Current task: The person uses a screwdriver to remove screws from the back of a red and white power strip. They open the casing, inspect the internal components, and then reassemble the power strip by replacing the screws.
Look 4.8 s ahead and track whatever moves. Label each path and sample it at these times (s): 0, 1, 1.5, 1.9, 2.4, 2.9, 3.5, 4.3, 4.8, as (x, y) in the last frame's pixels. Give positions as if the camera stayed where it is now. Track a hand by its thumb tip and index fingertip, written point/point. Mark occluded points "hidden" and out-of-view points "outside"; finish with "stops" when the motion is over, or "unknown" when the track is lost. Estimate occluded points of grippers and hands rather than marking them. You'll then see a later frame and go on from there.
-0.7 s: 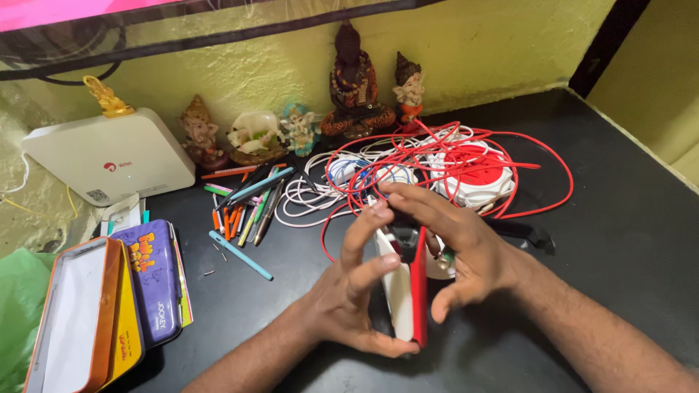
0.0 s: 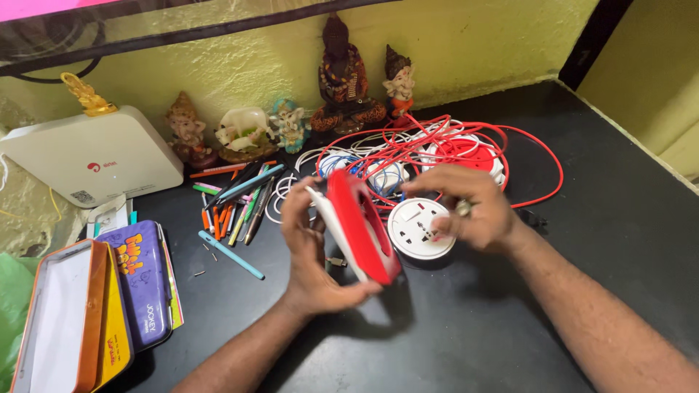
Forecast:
red power strip cover: (363, 227) (356, 187) (354, 196) (353, 236) (348, 257) (373, 282) (392, 279) (377, 287) (438, 269)
white power strip back casing: (336, 235) (353, 231) (358, 240) (378, 269) (384, 287) (368, 282) (356, 292) (350, 301) (391, 269)
left hand: (383, 290)/(304, 190) (319, 234)/(300, 175) (280, 202)/(297, 192) (332, 210)/(342, 207) (348, 234)/(352, 213) (362, 250)/(357, 207) (333, 242)/(351, 210) (399, 349)/(333, 257) (388, 271)/(364, 214)
right hand: (428, 232)/(405, 177) (408, 213)/(398, 194) (408, 213)/(397, 195) (399, 226)/(395, 201) (395, 231)/(386, 211) (387, 242)/(379, 203) (395, 233)/(380, 205) (373, 334)/(349, 219) (427, 234)/(382, 182)

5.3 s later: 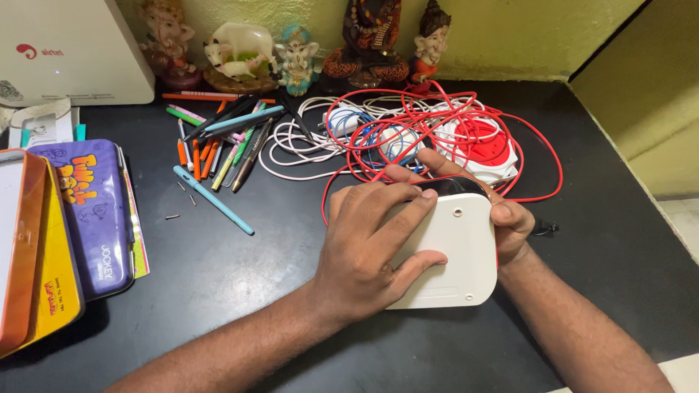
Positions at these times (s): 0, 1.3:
red power strip cover: (496, 253) (446, 219)
white power strip back casing: (442, 251) (456, 273)
left hand: (440, 264)/(430, 196) (451, 278)/(449, 267)
right hand: (501, 213)/(418, 153) (490, 255)/(421, 208)

